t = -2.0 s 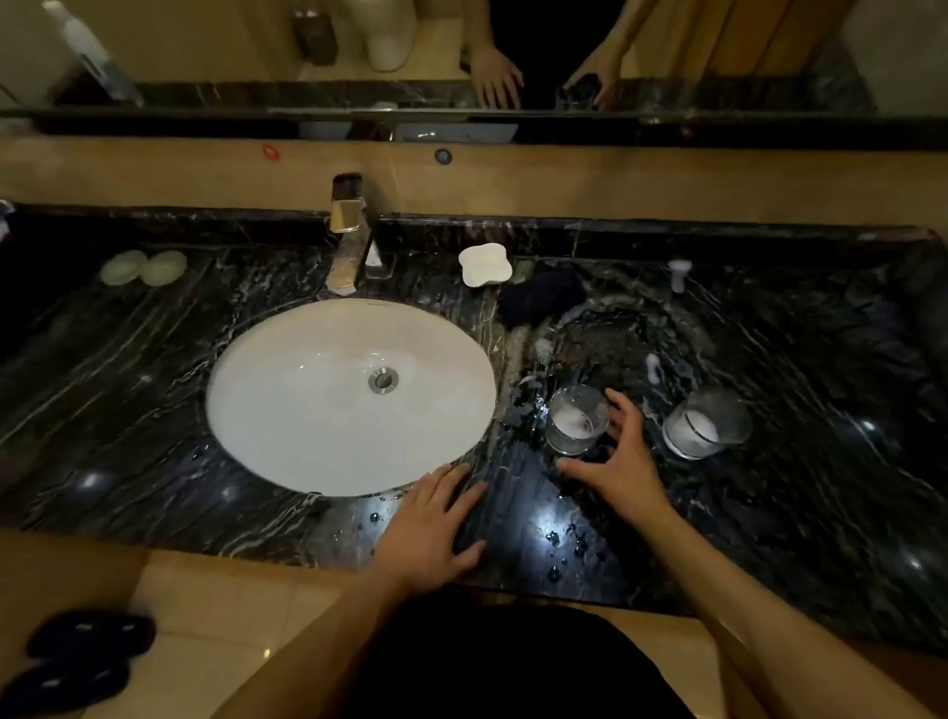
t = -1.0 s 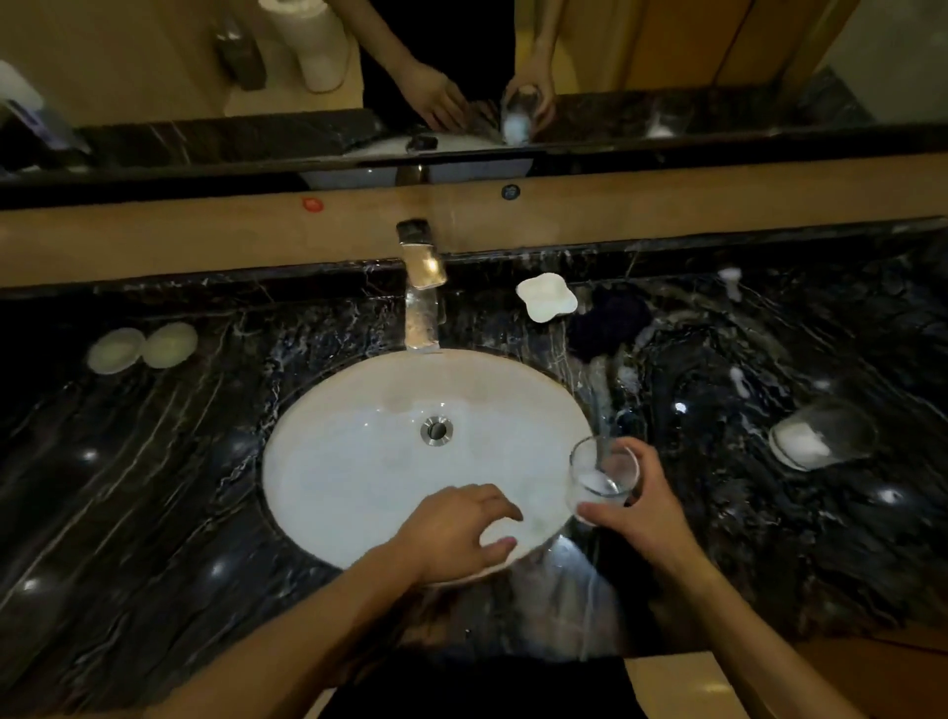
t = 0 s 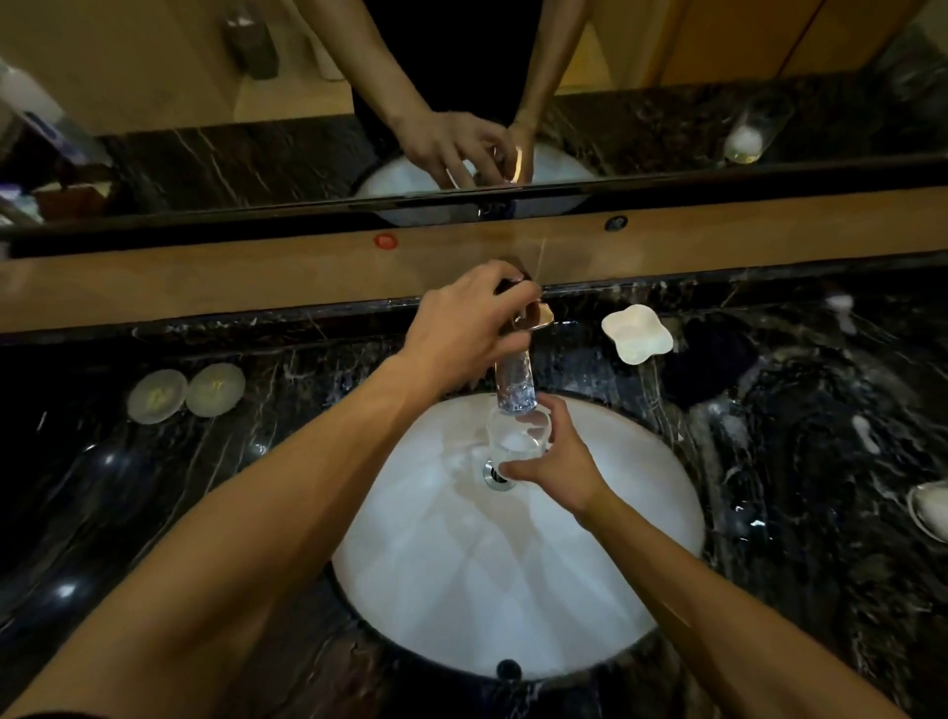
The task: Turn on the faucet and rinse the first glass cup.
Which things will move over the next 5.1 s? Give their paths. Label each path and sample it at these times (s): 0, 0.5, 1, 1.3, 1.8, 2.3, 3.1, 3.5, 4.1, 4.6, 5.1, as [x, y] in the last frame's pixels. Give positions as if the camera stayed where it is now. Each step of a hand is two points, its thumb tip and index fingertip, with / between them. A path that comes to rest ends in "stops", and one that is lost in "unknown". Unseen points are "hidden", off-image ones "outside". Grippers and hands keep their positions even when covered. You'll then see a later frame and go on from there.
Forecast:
clear glass cup: [518, 437] [519, 438] [521, 439] [501, 447] [524, 446] [509, 434] [552, 511] [508, 459] [526, 460] [505, 420] [507, 455]
left hand: [525, 332]/[530, 290] [437, 359]/[418, 308] [333, 517]/[299, 472] stops
right hand: [499, 468]/[525, 401] [501, 471]/[526, 403] [494, 468]/[527, 401] [485, 473]/[508, 409] [501, 464]/[531, 405] [490, 462]/[523, 401] [527, 486]/[547, 495] [494, 494]/[510, 432] [511, 481]/[518, 425] [488, 443]/[511, 396] [498, 481]/[504, 416]

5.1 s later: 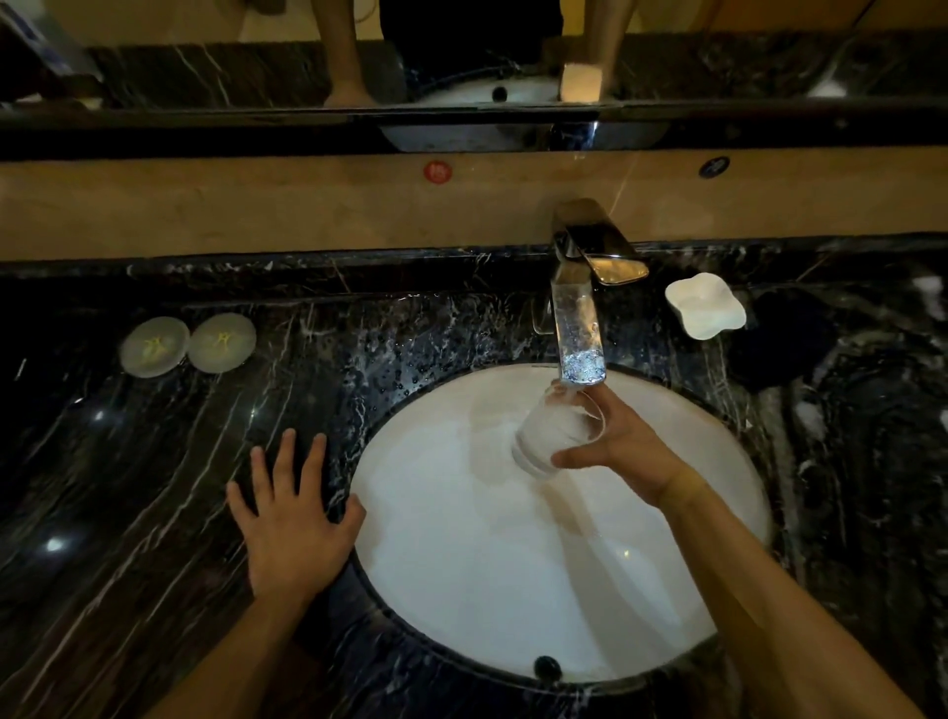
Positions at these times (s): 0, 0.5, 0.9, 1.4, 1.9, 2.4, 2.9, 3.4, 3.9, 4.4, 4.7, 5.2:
clear glass cup: [558, 433] [584, 400] [547, 425] [582, 402] [557, 400] [562, 434] [566, 404] [542, 404] [571, 418] [557, 420] [552, 394] [602, 420]
right hand: [548, 462]/[554, 389] [561, 430]/[593, 364] [533, 457]/[549, 385] [556, 430]/[586, 365] [529, 422]/[563, 370] [558, 470]/[556, 396] [539, 418]/[569, 382] [523, 434]/[554, 378] [560, 413]/[572, 376] [568, 380]/[537, 399] [582, 364]/[544, 401] [598, 386]/[546, 405]

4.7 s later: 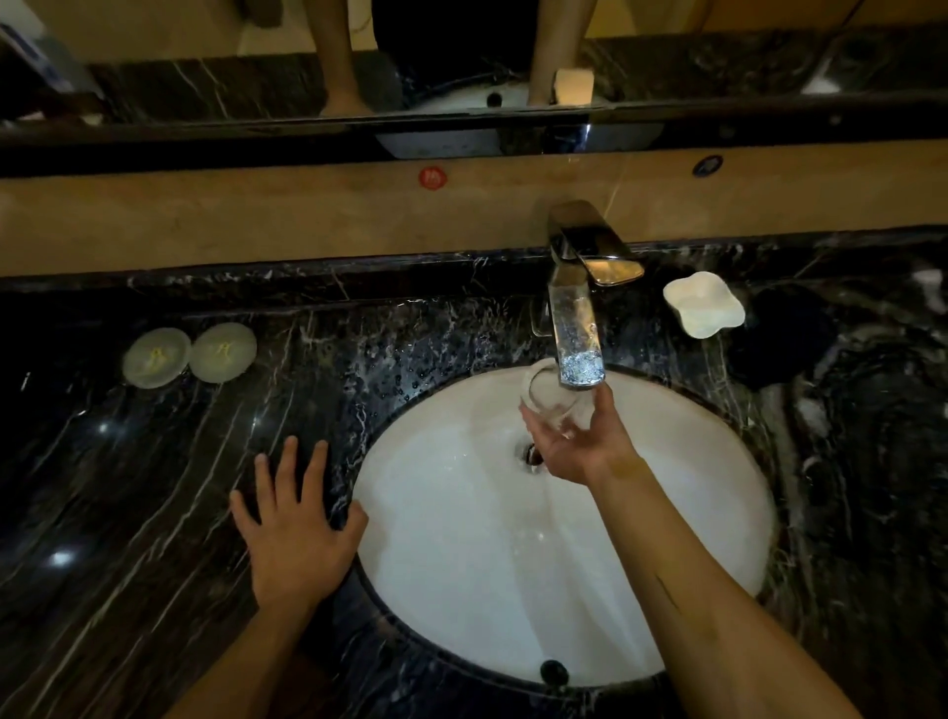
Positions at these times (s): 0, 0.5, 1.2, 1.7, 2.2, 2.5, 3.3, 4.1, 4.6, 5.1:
clear glass cup: [552, 396] [603, 421] [544, 410] [589, 399] [552, 434] [555, 429] [554, 434] [556, 438] [547, 451] [561, 460]
right hand: [582, 365]/[545, 403] [599, 387]/[546, 407] [559, 379]/[539, 400] [604, 370]/[549, 384] [524, 433]/[549, 395] [528, 450]/[558, 404] [524, 451]/[555, 393] [530, 458]/[564, 398] [536, 435]/[550, 420] [565, 425]/[523, 449]

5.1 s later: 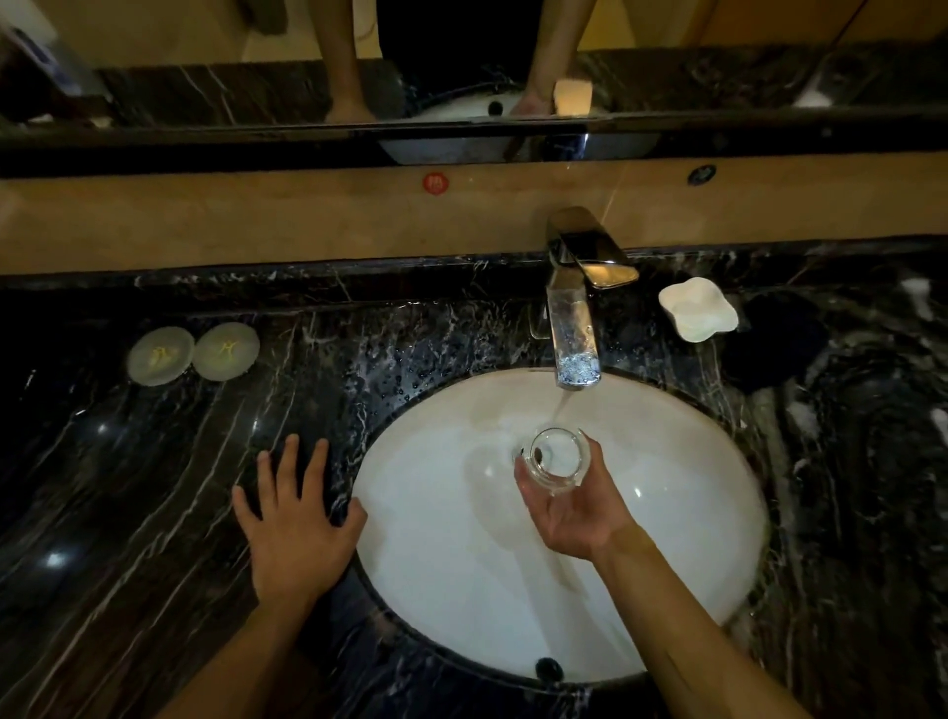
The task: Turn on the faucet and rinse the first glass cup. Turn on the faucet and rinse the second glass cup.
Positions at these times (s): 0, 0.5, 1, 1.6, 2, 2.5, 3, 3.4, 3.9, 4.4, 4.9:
clear glass cup: [557, 460] [619, 503] [669, 533] [829, 555] [912, 504] stops
clear glass cup: hidden outside outside outside outside outside outside outside [764, 598] [592, 427] [578, 402]
left hand: [357, 500]/[319, 446] [447, 448]/[421, 377] [607, 381]/[631, 281] [702, 644]/[711, 549] outside/[839, 640] outside/[843, 636] outside/[849, 631] outside/[847, 648] [629, 549]/[622, 522] [594, 330]/[606, 245] [597, 307]/[607, 242]
right hand: [561, 425]/[520, 448] [586, 520]/[628, 464] [642, 577]/[679, 497] [808, 589]/[863, 524] [907, 548]/outside outside outside outside [756, 670]/[766, 563] [570, 471]/[601, 394] [557, 436]/[588, 365]

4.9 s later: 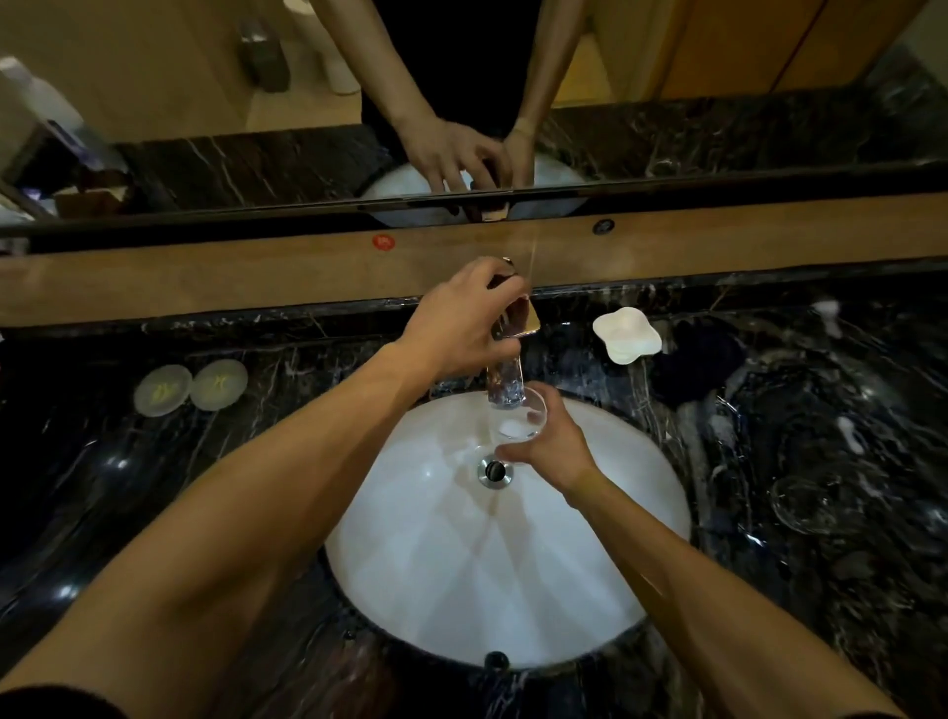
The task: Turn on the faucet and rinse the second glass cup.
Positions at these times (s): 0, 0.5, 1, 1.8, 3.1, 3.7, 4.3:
clear glass cup: [517, 420] [515, 424] [516, 430] [501, 427] [511, 429] [506, 451] [512, 435]
chrome faucet lever handle: [518, 307] [513, 290] stops
left hand: [514, 339]/[521, 286] [517, 317]/[516, 281] [371, 428]/[344, 401] [326, 520]/[287, 477] stops
right hand: [494, 450]/[521, 387] [494, 454]/[519, 389] [494, 462]/[519, 399] [481, 450]/[504, 395] [526, 406]/[503, 429] [509, 422]/[480, 441] [485, 454]/[508, 417]

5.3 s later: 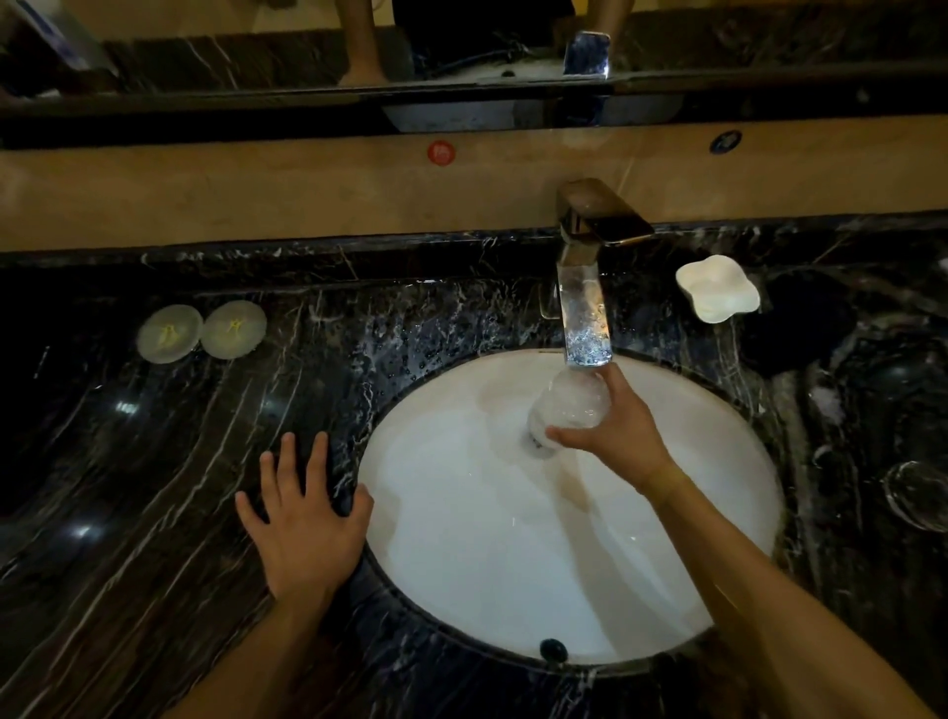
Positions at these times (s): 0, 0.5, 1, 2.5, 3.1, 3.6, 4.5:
clear glass cup: [569, 411] [562, 402] [555, 416] [564, 420] [562, 388] [544, 398] [547, 384]
right hand: [544, 429]/[578, 366] [541, 416]/[577, 356] [548, 407]/[546, 396] [552, 435]/[552, 386] [539, 413]/[569, 368] [515, 419]/[556, 367] [514, 408]/[557, 366]

